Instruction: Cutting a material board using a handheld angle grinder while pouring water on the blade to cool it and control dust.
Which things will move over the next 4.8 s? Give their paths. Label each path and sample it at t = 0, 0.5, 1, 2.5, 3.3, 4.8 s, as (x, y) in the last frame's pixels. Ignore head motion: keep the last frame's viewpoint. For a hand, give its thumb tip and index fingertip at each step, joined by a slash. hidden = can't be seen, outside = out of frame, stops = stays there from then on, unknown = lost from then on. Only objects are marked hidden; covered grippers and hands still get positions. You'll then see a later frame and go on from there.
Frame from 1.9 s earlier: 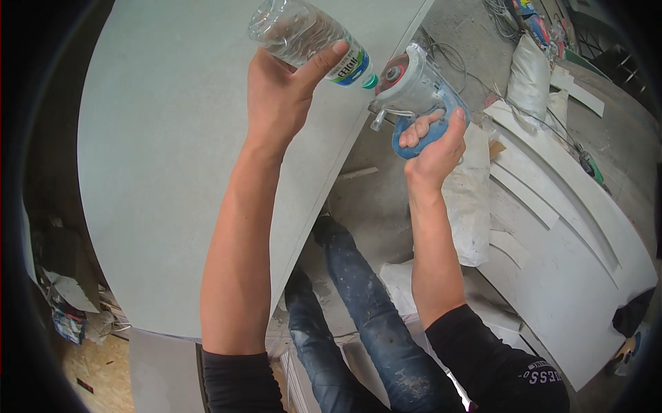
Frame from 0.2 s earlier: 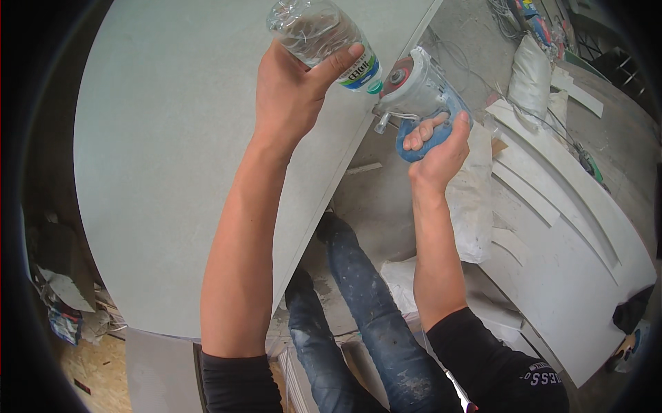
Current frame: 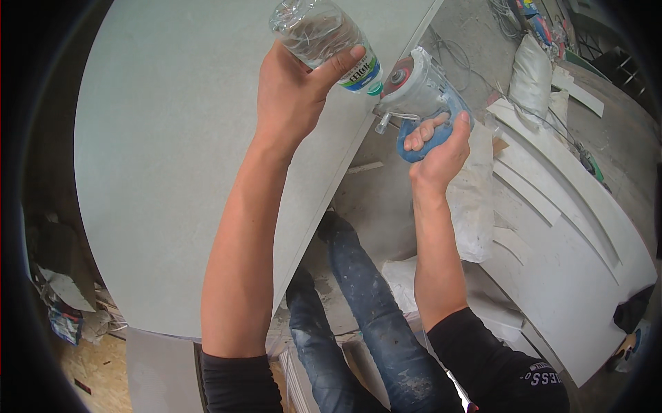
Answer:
clear plastic water bottle with green cap: (329, 43) (326, 41) (321, 42) (313, 46) (310, 47) (298, 52)
handheld grinder with blue handle and red blade: (425, 99) (426, 99) (426, 100) (422, 104) (421, 105) (412, 110)
left hand: (366, 55)/(340, 36) (364, 51)/(340, 34) (361, 53)/(337, 35) (351, 54)/(332, 37) (344, 55)/(326, 39) (338, 58)/(320, 44)
right hand: (467, 116)/(440, 120) (468, 117)/(441, 121) (468, 118)/(441, 121) (468, 125)/(438, 128) (468, 127)/(437, 130) (464, 131)/(432, 135)

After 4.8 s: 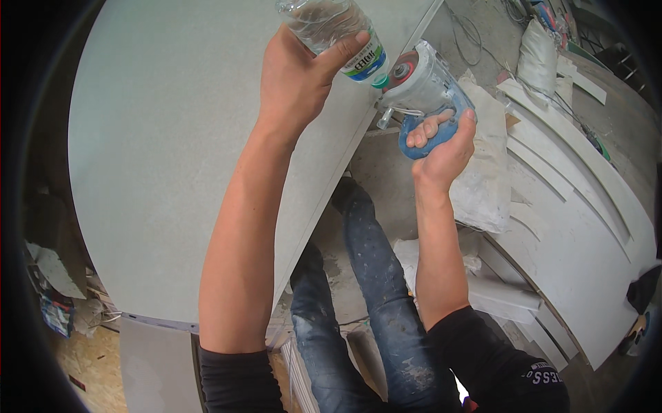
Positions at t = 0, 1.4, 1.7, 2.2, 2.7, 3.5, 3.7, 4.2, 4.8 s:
handheld grinder with blue handle and red blade: (427, 95) (425, 95) (424, 95) (424, 96) (423, 97) (423, 99) (422, 100) (422, 102) (420, 107)
left hand: (373, 38)/(353, 28) (364, 45)/(342, 33) (366, 41)/(344, 31) (362, 43)/(340, 32) (361, 42)/(339, 30) (364, 36)/(336, 30) (355, 34)/(323, 31) unknown
right hand: (474, 114)/(445, 118) (473, 111)/(444, 120) (473, 110)/(445, 117) (474, 114)/(444, 121) (475, 116)/(445, 122) (474, 117)/(445, 123) (475, 119)/(444, 126) (476, 122)/(444, 130) (476, 128)/(443, 134)

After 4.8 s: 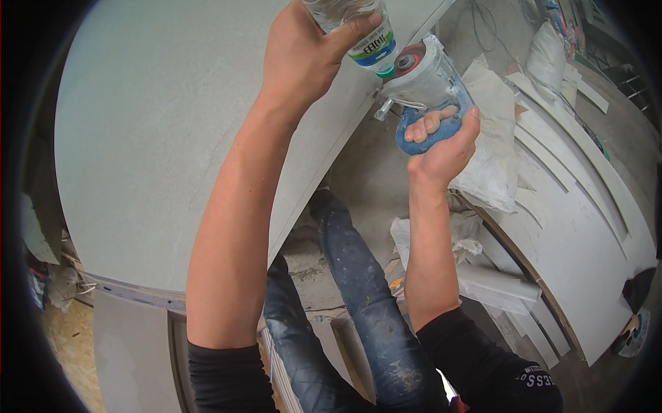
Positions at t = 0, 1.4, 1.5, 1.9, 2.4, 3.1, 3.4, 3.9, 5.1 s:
clear plastic water bottle with green cap: (353, 17) (349, 20) (351, 20) (349, 18) (348, 24) (341, 22) (343, 20) (338, 27) (322, 39)
handheld grinder with blue handle and red blade: (426, 89) (425, 97) (426, 96) (425, 96) (425, 102) (424, 100) (423, 102) (423, 102) (415, 114)
left hand: (380, 13)/(349, 8) (371, 17)/(342, 11) (369, 15)/(339, 9) (371, 17)/(341, 10) (372, 23)/(341, 15) (361, 21)/(332, 11) (365, 21)/(337, 3) (364, 24)/(334, 13) (349, 37)/(322, 28)
right hand: (478, 112)/(447, 115) (477, 122)/(445, 125) (478, 121)/(446, 125) (477, 121)/(445, 125) (475, 126)/(444, 128) (474, 122)/(442, 126) (473, 124)/(442, 128) (474, 123)/(442, 128) (469, 137)/(436, 142)

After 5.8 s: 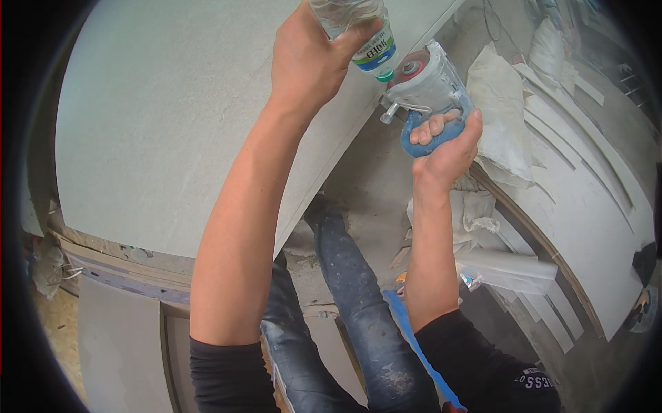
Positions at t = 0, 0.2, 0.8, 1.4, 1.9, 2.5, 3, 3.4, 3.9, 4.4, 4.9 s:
clear plastic water bottle with green cap: (356, 20) (351, 20) (352, 18) (349, 8) outside (345, 1) outside outside outside outside outside
handheld grinder with blue handle and red blade: (431, 94) (429, 93) (428, 91) (429, 87) (428, 77) (430, 80) (430, 67) (427, 62) (429, 54) stops
right hand: (481, 116)/(452, 119) (478, 115)/(449, 119) (478, 112)/(448, 119) (479, 106)/(448, 111) (480, 98)/(449, 104) (478, 102)/(448, 108) (481, 87)/(450, 93) (478, 80)/(447, 86) (480, 74)/(450, 80) stops

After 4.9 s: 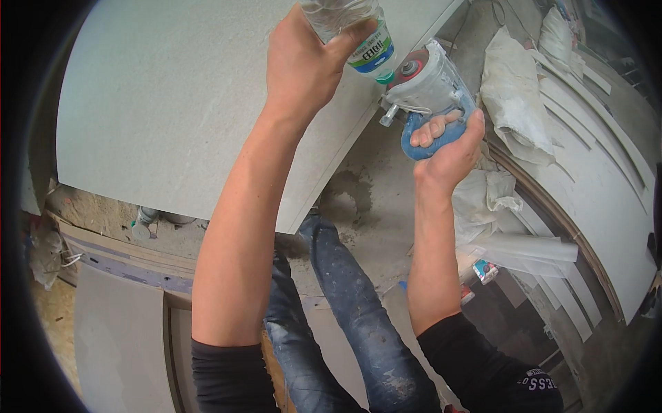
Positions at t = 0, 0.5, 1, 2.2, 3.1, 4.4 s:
clear plastic water bottle with green cap: (349, 23) (345, 19) (343, 17) (337, 5) (330, 8) outside
handheld grinder with blue handle and red blade: (431, 94) (429, 93) (427, 88) (424, 79) (418, 83) (416, 65)
left hand: (376, 18)/(349, 13) (370, 13)/(343, 11) (370, 9)/(343, 3) outside outside outside
right hand: (481, 114)/(451, 122) (482, 116)/(451, 123) (481, 108)/(449, 116) (479, 103)/(447, 108) (474, 105)/(442, 109) (474, 86)/(441, 91)

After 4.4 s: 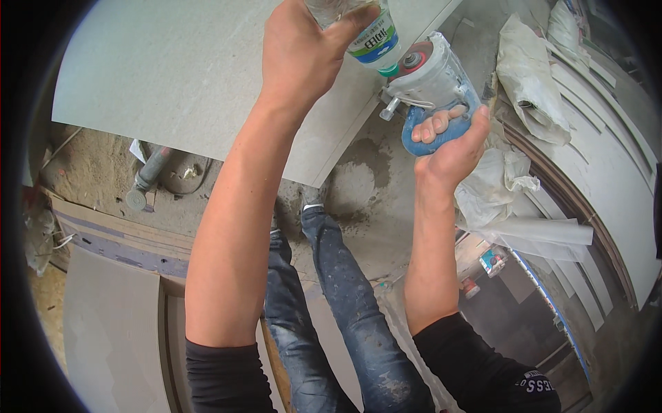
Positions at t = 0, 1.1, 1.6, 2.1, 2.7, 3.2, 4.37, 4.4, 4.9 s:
clear plastic water bottle with green cap: (354, 14) (347, 7) (341, 4) outside outside outside outside outside outside
handheld grinder with blue handle and red blade: (432, 88) (432, 82) (430, 79) (429, 73) (426, 63) (427, 52) (420, 63) (419, 64) (417, 70)
left hand: (383, 1)/outside outside outside outside outside outside outside stops
right hand: (487, 111)/(455, 115) (489, 107)/(458, 109) (488, 104)/(454, 109) (486, 97)/(453, 102) (485, 86)/(452, 91) (487, 74)/(454, 78) (478, 88)/(444, 92) (478, 89)/(443, 93) (475, 96)/(440, 99)

